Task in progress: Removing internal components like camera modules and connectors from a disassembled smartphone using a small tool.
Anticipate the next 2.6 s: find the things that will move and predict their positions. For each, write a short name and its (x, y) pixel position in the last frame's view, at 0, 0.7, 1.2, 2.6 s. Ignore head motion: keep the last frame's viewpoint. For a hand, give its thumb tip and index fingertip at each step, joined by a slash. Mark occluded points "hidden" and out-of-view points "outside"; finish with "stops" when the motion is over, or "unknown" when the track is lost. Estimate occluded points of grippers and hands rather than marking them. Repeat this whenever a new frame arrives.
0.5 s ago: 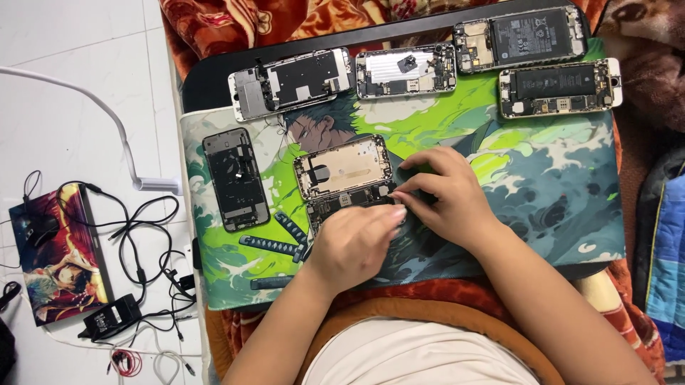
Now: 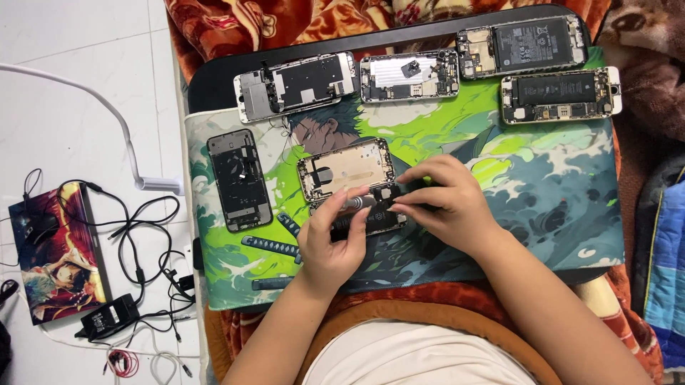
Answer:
small precision screwdriver: (361, 201) (375, 205) (373, 206) hidden
left hand: (364, 207)/(345, 188) (384, 208)/(368, 189) (382, 210)/(366, 195) (396, 213)/(393, 195)
right hand: (397, 197)/(398, 197) (397, 198)/(395, 201) (395, 203)/(391, 200) (408, 180)/(407, 182)

